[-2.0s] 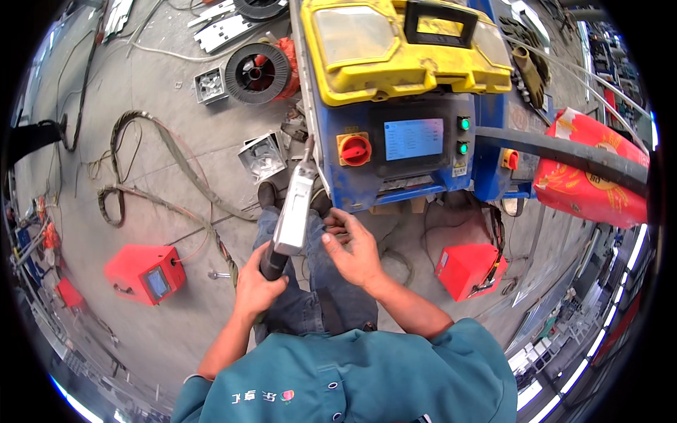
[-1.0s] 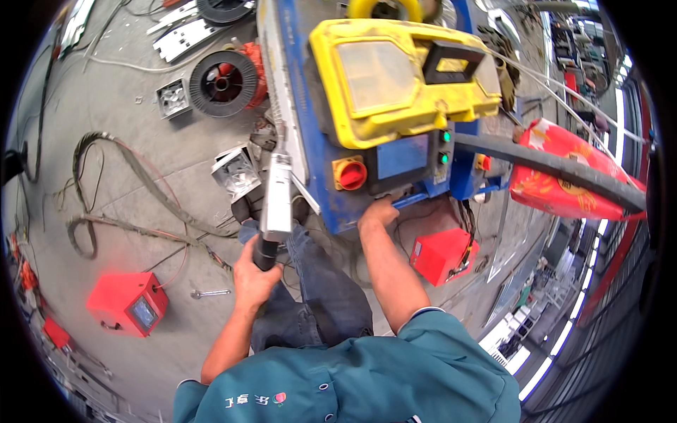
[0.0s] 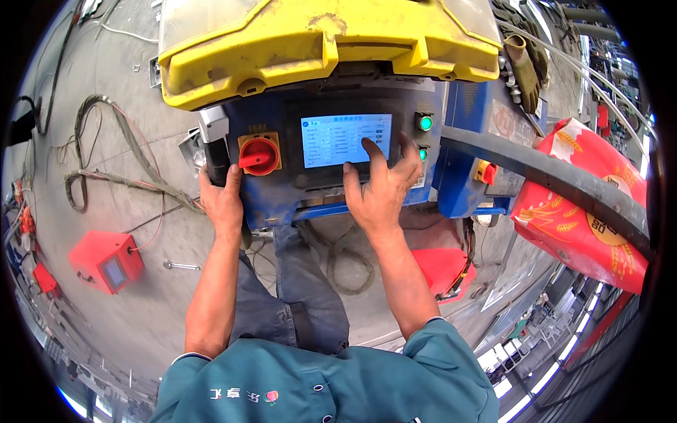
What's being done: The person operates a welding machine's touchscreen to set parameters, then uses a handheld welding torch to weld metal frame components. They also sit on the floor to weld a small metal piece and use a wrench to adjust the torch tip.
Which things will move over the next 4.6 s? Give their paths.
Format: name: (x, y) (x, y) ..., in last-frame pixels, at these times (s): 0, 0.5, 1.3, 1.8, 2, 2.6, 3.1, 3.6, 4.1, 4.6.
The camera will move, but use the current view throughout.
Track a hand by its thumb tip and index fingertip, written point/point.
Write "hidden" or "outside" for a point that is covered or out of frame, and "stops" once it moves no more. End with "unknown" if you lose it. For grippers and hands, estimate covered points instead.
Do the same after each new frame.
silver handheld welding torch: (214, 129) (210, 134) (210, 132) (206, 134) stops
right hand: (349, 168)/(367, 144) (344, 159)/(357, 137) (360, 176)/(382, 158) (358, 173)/(378, 155) (357, 168)/(378, 155) (350, 167)/(368, 154) (353, 168)/(381, 154) (342, 167)/(372, 146) (350, 166)/(386, 149) (353, 164)/(389, 155)

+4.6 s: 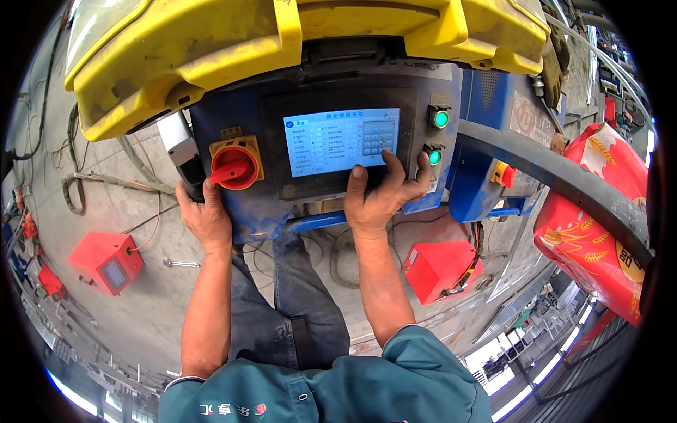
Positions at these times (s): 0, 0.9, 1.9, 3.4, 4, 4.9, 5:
silver handheld welding torch: (178, 141) (179, 141) (186, 250) (202, 240) (195, 237) hidden hidden
left hand: (212, 174)/(189, 170) (212, 175)/(190, 172) (174, 318)/(177, 279) (185, 310)/(186, 270) (182, 309)/(187, 271) unknown
right hand: (354, 168)/(396, 156) (367, 174)/(404, 167) (321, 202)/(330, 204) (319, 205)/(327, 207) stops

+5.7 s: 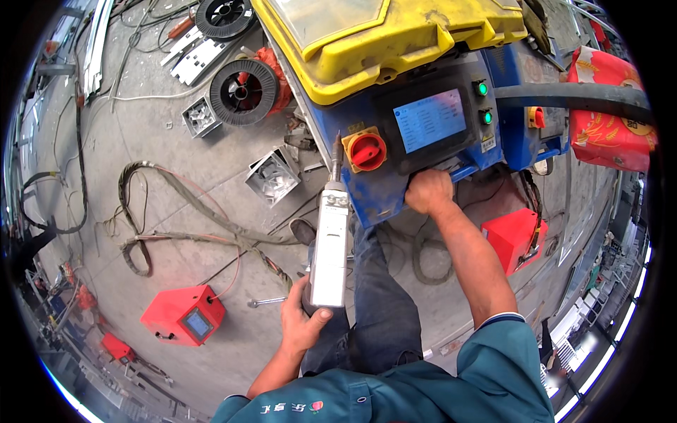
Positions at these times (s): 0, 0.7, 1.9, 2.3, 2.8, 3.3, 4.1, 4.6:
silver handheld welding torch: (331, 243) (333, 245) (313, 277) (295, 210) (338, 200) (345, 200) (302, 185) (326, 236)
left hand: (332, 309)/(310, 278) (330, 314)/(306, 287) (314, 334)/(292, 307) (319, 278)/(302, 261) (351, 269)/(335, 250) (350, 275)/(336, 257) (330, 247)/(325, 242) (339, 299)/(327, 276)

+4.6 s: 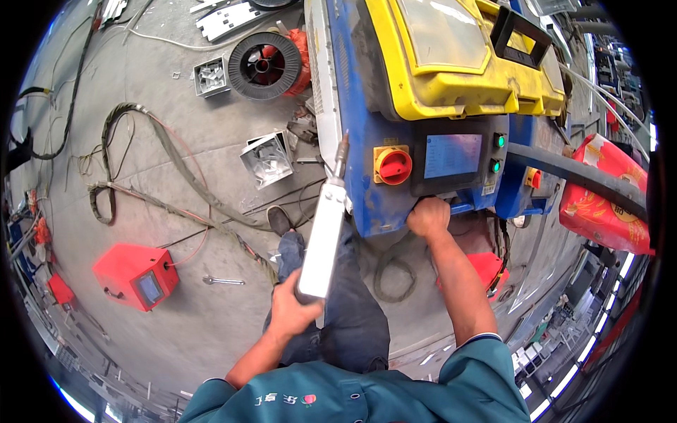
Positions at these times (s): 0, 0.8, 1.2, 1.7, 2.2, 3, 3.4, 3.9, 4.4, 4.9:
silver handheld welding torch: (323, 235) (359, 241) (356, 243) (290, 183) (339, 178) (346, 176) (332, 235) (359, 240) (348, 240) (337, 237)
left hand: (323, 299)/(313, 273) (337, 300)/(323, 267) (336, 301)/(320, 267) (309, 250)/(300, 244) (333, 244)/(325, 236) (337, 247)/(327, 235) (323, 298)/(306, 266) (333, 301)/(321, 267) (330, 301)/(314, 269) (327, 301)/(310, 270)

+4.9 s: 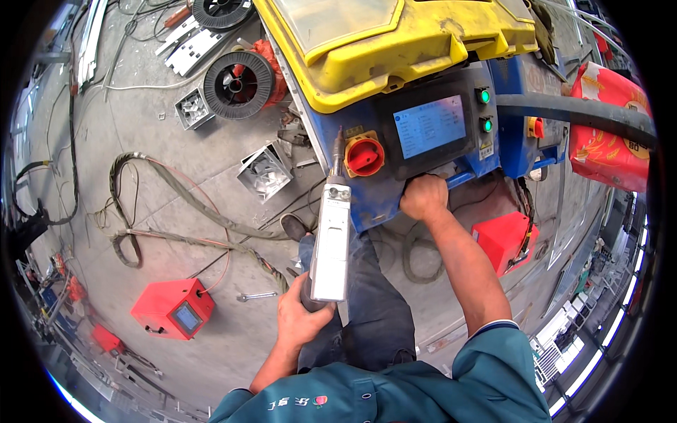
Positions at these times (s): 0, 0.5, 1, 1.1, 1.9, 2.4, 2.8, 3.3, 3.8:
silver handheld welding torch: (332, 238) (330, 237) (324, 238) (308, 241) (336, 238) (339, 237) (342, 236) (345, 235) (332, 239)

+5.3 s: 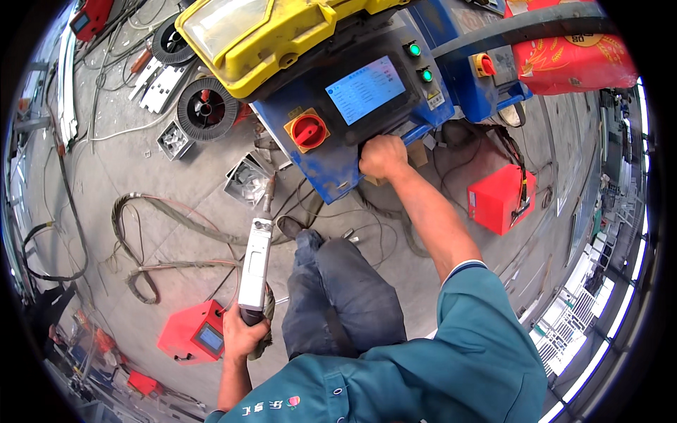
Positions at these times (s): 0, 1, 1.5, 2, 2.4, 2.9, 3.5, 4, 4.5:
silver handheld welding torch: (256, 262) (311, 314) (290, 300) (289, 298) (300, 295) (309, 292) stops
left hand: (266, 321)/(255, 311) (314, 350)/(298, 333) (302, 330)/(291, 320) (298, 316)/(291, 304) (307, 308)/(299, 294) (313, 305)/(304, 293) stops
right hand: (366, 158)/(372, 159) (360, 128)/(365, 122) (315, 304)/(315, 291) (300, 341)/(304, 336) (336, 344)/(333, 342) (327, 316)/(322, 313) (321, 304)/(315, 304) (326, 318)/(319, 317) (330, 328)/(323, 326)

